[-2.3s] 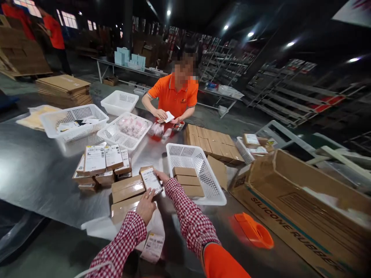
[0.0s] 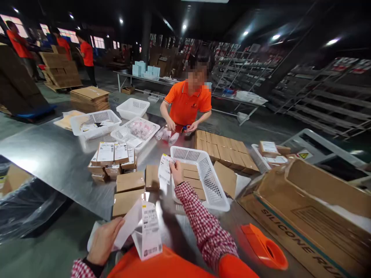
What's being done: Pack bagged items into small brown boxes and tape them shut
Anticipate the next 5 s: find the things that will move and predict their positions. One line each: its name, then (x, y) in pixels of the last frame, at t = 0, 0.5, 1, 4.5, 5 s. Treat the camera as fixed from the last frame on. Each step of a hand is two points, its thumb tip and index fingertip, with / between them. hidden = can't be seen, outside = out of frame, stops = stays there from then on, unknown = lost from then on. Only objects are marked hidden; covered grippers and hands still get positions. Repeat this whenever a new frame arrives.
strip of shipping labels: (139, 225) (128, 224) (129, 224) (111, 236) (117, 246)
small brown box: (152, 178) (153, 176) (152, 175) (184, 163) (184, 163)
left hand: (124, 222)/(126, 221) (124, 213)/(129, 214) (125, 214)/(129, 216) (101, 220)/(107, 217) (120, 222)/(117, 206)
right hand: (166, 165)/(165, 165) (154, 173)/(154, 167) (150, 176)/(157, 167) (144, 196)/(146, 200) (139, 198)/(143, 198)

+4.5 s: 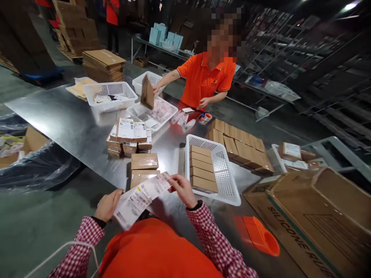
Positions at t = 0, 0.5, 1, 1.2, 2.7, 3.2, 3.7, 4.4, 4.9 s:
strip of shipping labels: (132, 208) (135, 215) (134, 212) (136, 212) hidden hidden (140, 216) (137, 219) (129, 221)
small brown box: (143, 178) (148, 181) (147, 180) (147, 180) (207, 140) (198, 143) stops
left hand: (121, 193)/(126, 190) (136, 197)/(133, 182) (137, 193)/(138, 178) (138, 192)/(144, 181) unknown
right hand: (167, 180)/(166, 183) (157, 179)/(160, 180) (156, 179)/(158, 180) (155, 181)/(157, 179) (219, 147)/(218, 138) (206, 147)/(205, 140) (191, 148)/(192, 141) (139, 217)/(136, 211) (137, 208)/(136, 212)

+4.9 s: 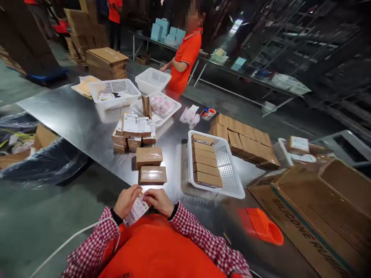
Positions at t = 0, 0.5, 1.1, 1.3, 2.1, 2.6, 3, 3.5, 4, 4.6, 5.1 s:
strip of shipping labels: (136, 208) (135, 194) (142, 198) (143, 199) (146, 198) (152, 206) (154, 208) (159, 204) (145, 182) (139, 178) (143, 177)
small brown box: (152, 175) (152, 175) (155, 176) (154, 177) (153, 176) (220, 167) (224, 175) stops
left hand: (139, 189)/(142, 190) (136, 180)/(138, 169) (144, 186)/(145, 172) (144, 186)/(148, 176) (143, 184)/(146, 176) (155, 184)/(152, 182) (158, 202)/(151, 194) (160, 193)/(155, 194) (143, 170)/(136, 180) (133, 173)/(129, 176) (140, 170)/(139, 171)
right hand: (144, 197)/(143, 200) (193, 174)/(194, 175) (162, 177)/(165, 175) (161, 178)/(164, 175) (164, 175)/(167, 169) (230, 177)/(236, 169) (226, 184)/(231, 182) (170, 182)/(166, 181) (154, 167)/(152, 174) (155, 153)/(157, 152) (156, 155)/(163, 148)

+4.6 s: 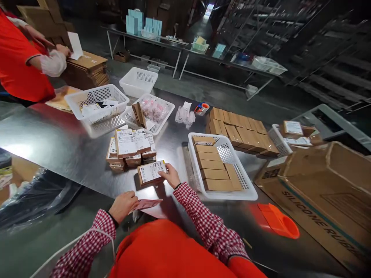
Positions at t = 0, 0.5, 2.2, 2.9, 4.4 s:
strip of shipping labels: (146, 205) (150, 201) (170, 194) (168, 218) (151, 203)
small brown box: (152, 173) (151, 171) (230, 151) (223, 153) (223, 153)
small brown box: hidden hidden (160, 179) (160, 179) (153, 175)
left hand: (139, 201)/(135, 204) (145, 193)/(144, 194) (168, 199)/(160, 200) (165, 210)/(160, 198) (147, 187)/(144, 171)
right hand: (159, 172)/(161, 168) (160, 172)/(165, 162) (233, 158)/(235, 157) (172, 203)/(168, 202) (159, 176)/(160, 171)

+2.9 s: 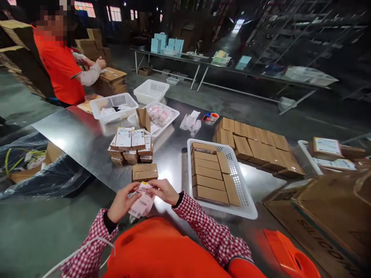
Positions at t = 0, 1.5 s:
left hand: (139, 193)/(140, 185) (139, 181)/(139, 167)
right hand: (147, 189)/(146, 189) (151, 173)/(153, 169)

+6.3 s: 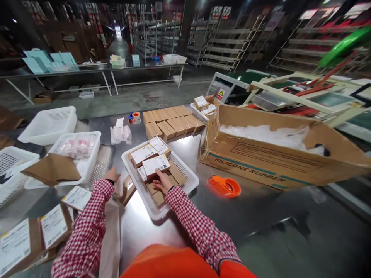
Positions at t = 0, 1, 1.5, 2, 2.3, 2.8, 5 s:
strip of shipping labels: (112, 232) (99, 252) (92, 264) (92, 247) (107, 262) (123, 259) (126, 248)
labeled brown box: (128, 190) (143, 211) (152, 165) stops
labeled brown box: (78, 198) (78, 198) (81, 198) (83, 197) (110, 195) (188, 169) (177, 168)
labeled brown box: hidden (80, 222) (80, 222) (80, 222) (80, 222) (80, 222) (130, 203)
right hand: (155, 169)/(156, 172) (160, 200)/(155, 193) (160, 161)/(159, 162) (164, 169)/(163, 164) (152, 201)/(149, 194) (188, 171)/(191, 162) (145, 222)/(142, 203)

